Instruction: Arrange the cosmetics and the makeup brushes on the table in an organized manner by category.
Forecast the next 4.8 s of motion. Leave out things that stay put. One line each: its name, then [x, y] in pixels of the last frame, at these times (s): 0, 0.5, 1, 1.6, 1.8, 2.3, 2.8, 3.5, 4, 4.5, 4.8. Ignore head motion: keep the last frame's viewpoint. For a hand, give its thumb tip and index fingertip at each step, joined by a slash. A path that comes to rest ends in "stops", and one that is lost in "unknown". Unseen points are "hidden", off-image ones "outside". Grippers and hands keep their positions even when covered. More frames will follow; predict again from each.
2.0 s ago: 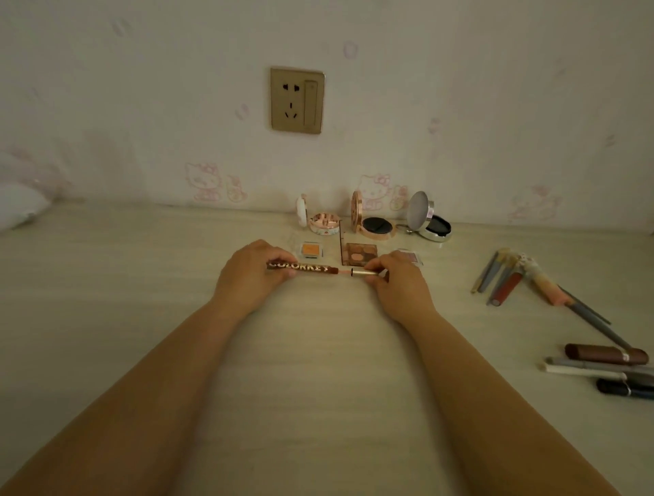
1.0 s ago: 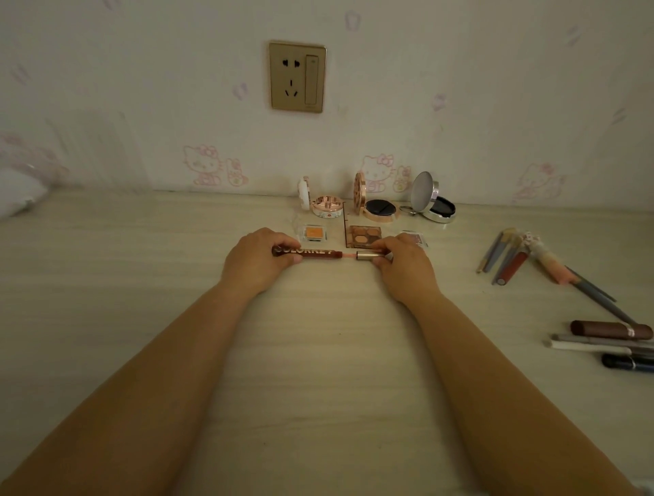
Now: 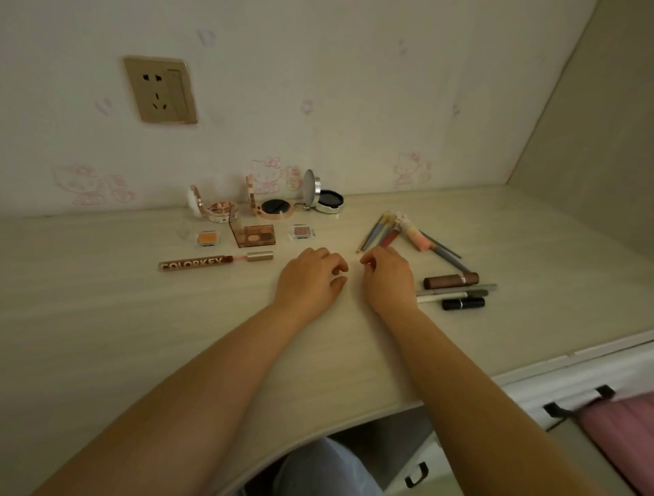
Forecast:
red COLORKEY lip gloss with silver cap: [390, 236] [388, 239] [337, 247] [229, 270] [229, 276] [220, 277] [209, 277] [209, 286] [209, 284] [219, 279] [222, 275]
left hand: [346, 270]/[347, 262] [382, 248]/[373, 241] [319, 251]/[314, 248] [204, 279]/[201, 269] [195, 279]/[199, 282] [193, 280]/[189, 280] [182, 282]/[176, 276] [192, 288]/[192, 280] [191, 287]/[191, 280] [197, 283]/[196, 274] [195, 279]/[197, 269]
right hand: [373, 262]/[364, 258] [395, 262]/[392, 253] [386, 250]/[384, 247] [260, 240]/[260, 270] [262, 246]/[261, 273] [255, 260]/[249, 271] [248, 264]/[245, 269] [245, 269]/[242, 285] [241, 276]/[236, 269] [257, 270]/[256, 264] [259, 268]/[261, 262]

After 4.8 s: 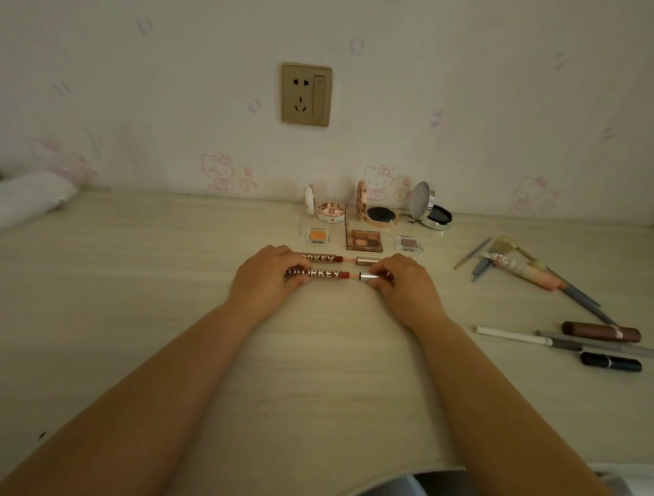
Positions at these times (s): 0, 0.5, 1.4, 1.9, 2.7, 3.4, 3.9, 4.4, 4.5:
pink and cream lip gloss with ornate white cap: [524, 270] [524, 270] [524, 270] [524, 270] [523, 271] [473, 224] [324, 255] [325, 292] [327, 296]
left hand: [310, 272]/[312, 263] [306, 266]/[305, 255] [307, 266]/[304, 252] [380, 290]/[371, 269] [510, 266]/[508, 259] [481, 238]/[477, 241] [316, 272]/[310, 262] [309, 301]/[309, 281] [311, 303]/[311, 284]
right hand: [369, 273]/[369, 267] [376, 268]/[373, 261] [375, 269]/[372, 261] [403, 275]/[405, 262] [557, 273]/[551, 267] [479, 237]/[483, 239] [365, 245]/[352, 262] [332, 288]/[329, 283] [327, 296]/[325, 281]

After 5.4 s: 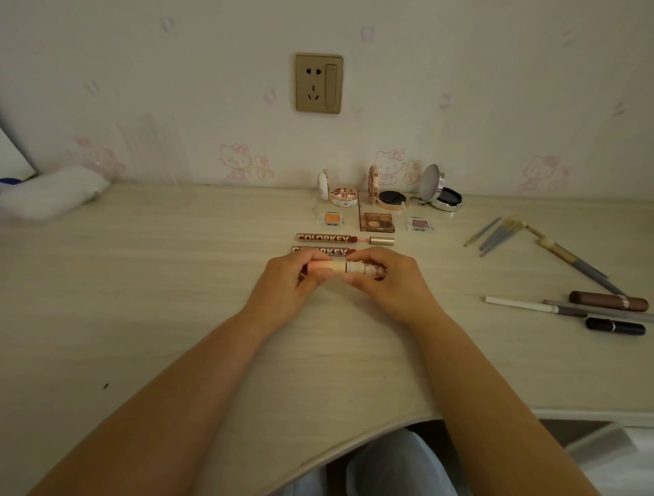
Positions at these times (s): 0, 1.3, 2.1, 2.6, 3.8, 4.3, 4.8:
pink and cream lip gloss with ornate white cap: [345, 267] [341, 266] [344, 265] [340, 263] [332, 262] stops
white eyeliner pen: [522, 305] [522, 305] [522, 305] [522, 305] [522, 305] [517, 305] [449, 277]
dark gray eyeliner cap: [572, 312] [572, 312] [572, 312] [572, 312] hidden [550, 310] [493, 273]
left hand: [333, 266]/[333, 257] [326, 272]/[327, 255] [322, 268]/[320, 252] [318, 267]/[316, 251] [498, 296]/[495, 281] [525, 299]/[511, 294] [463, 278]/[456, 272]
right hand: [343, 273]/[344, 255] [353, 270]/[349, 258] [355, 268]/[357, 254] [358, 266]/[358, 253] [540, 291]/[528, 285] [568, 299]/[552, 295] [497, 268]/[491, 274]

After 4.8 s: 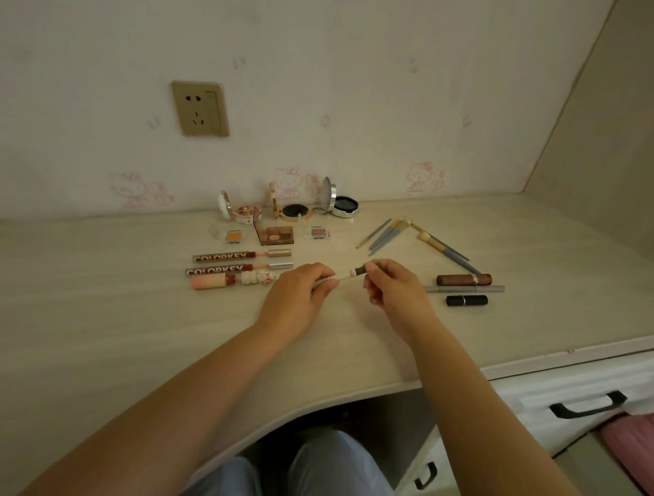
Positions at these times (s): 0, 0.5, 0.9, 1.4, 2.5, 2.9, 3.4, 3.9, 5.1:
white eyeliner pen: [327, 278] [284, 294] [273, 277] [312, 228] [392, 201] stops
dark gray eyeliner cap: [363, 270] [322, 277] [309, 258] [426, 195] [432, 194] [425, 197] stops
left hand: [338, 277]/[335, 273] [290, 280]/[291, 294] [280, 266]/[280, 292] [314, 225]/[315, 244] [387, 195]/[389, 199] [386, 198]/[390, 199] [389, 199]/[388, 199] [395, 196]/[390, 187] [434, 279]/[431, 278]
right hand: [367, 265]/[361, 271] [320, 270]/[307, 282] [309, 254]/[296, 267] [420, 197]/[411, 200] [430, 194]/[430, 199] [423, 197]/[424, 200] [422, 199]/[424, 202] [427, 203]/[434, 197] [494, 279]/[491, 278]

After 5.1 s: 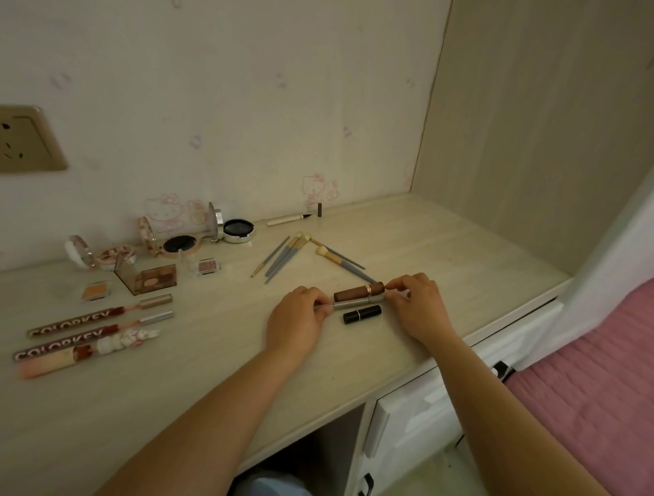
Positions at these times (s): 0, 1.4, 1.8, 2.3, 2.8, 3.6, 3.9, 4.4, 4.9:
slim gray eyebrow pencil: [353, 302] [232, 299] [250, 252] [284, 213] [291, 216] [290, 225] stops
light gray eyebrow pencil cap: [399, 292] [348, 223] [351, 224] [342, 209] [334, 208] [323, 211] stops
left hand: [330, 299]/[329, 297] [246, 284]/[244, 307] [247, 246]/[265, 261] [283, 212]/[287, 214] [290, 214]/[290, 213] [289, 217]/[289, 219] [289, 219]/[289, 219] [293, 217]/[291, 213] [337, 261]/[338, 261]
right hand: [386, 286]/[385, 285] [342, 224]/[330, 236] [336, 231]/[326, 233] [335, 212]/[333, 217] [332, 210]/[329, 212] [320, 212]/[324, 215] [319, 213]/[325, 216] [319, 216]/[324, 213] [360, 247]/[355, 250]

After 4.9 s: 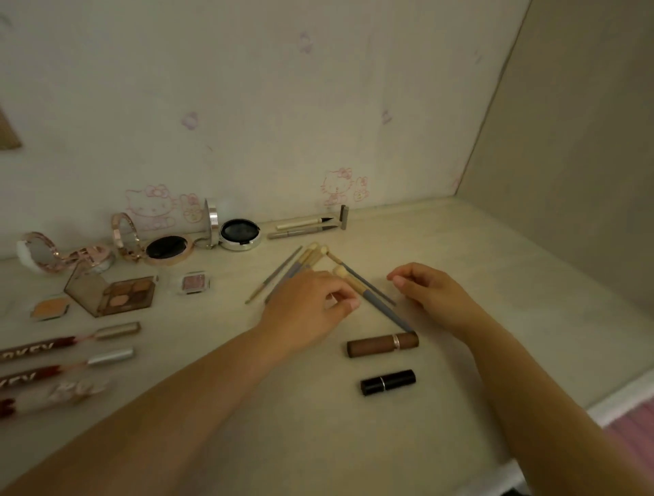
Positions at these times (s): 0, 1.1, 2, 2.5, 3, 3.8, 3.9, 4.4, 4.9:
brown and rose-gold lipstick: [406, 341] [181, 374] [157, 403] [122, 364] [221, 250] [245, 243] stops
brown lipstick cap: [370, 347] [183, 328] [217, 336] [221, 318] [268, 229] [268, 240] [265, 241] stops
left hand: [360, 297]/[360, 295] [187, 357]/[187, 345] [158, 406]/[153, 431] [145, 371]/[141, 366] [231, 253]/[222, 246] [250, 246]/[238, 242] [250, 246]/[237, 242] [247, 246]/[240, 240] [250, 249]/[233, 242]
right hand: [391, 276]/[384, 279] [207, 331]/[195, 343] [225, 314]/[195, 345] [225, 304]/[198, 320] [266, 231]/[264, 235] [264, 239]/[275, 238] [263, 241]/[274, 240] [261, 244]/[272, 245] [263, 246]/[276, 230]

